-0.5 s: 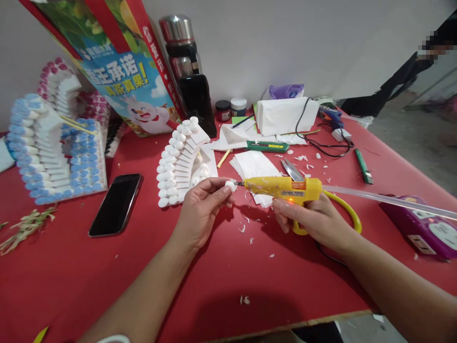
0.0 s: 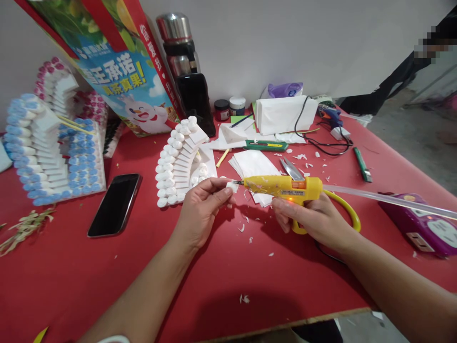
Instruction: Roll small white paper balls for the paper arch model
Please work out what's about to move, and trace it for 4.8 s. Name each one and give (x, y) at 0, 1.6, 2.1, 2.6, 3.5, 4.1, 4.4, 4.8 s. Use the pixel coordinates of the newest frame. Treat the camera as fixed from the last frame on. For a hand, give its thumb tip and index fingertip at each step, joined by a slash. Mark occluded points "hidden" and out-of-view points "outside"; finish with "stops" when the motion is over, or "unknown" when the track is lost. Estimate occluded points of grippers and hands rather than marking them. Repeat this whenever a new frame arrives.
yellow hot glue gun: (294, 191) hidden (355, 168) stops
small white paper ball: (232, 187) (234, 187) (235, 188) (237, 190) (240, 193) (241, 196) stops
left hand: (236, 190)/(230, 185) (237, 191)/(233, 184) (236, 194)/(231, 188) (238, 194)/(233, 186) (242, 197)/(236, 188) stops

